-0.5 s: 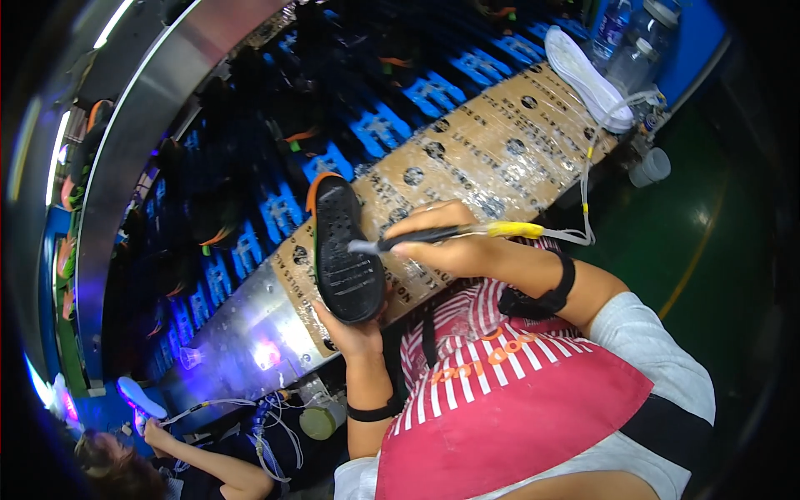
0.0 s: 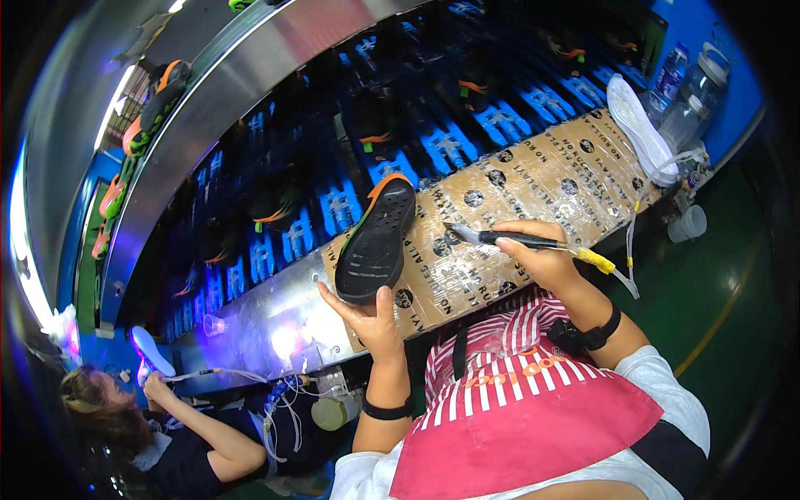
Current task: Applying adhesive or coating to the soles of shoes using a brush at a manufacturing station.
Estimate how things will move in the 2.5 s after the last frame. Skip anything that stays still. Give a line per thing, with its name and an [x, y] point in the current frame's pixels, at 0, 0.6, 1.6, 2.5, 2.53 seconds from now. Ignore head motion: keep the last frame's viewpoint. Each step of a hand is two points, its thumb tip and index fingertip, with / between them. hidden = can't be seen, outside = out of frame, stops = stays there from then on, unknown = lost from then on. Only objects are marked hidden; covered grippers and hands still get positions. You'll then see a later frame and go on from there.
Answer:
black shoe sole with orange trim: [376, 240] [366, 226] [107, 253] [110, 188] [112, 187]
black adhesive brush with yellow hose fitting: [515, 239] [541, 220] [539, 211] [546, 222] [546, 222]
left hand: [381, 288]/[320, 282] [365, 255]/[304, 254] [91, 320]/[86, 325] [112, 194]/[94, 234] [113, 195]/[95, 236]
right hand: [500, 244]/[497, 230] [531, 222]/[526, 211] [535, 207]/[528, 202] [535, 218]/[531, 211] [535, 219]/[531, 212]

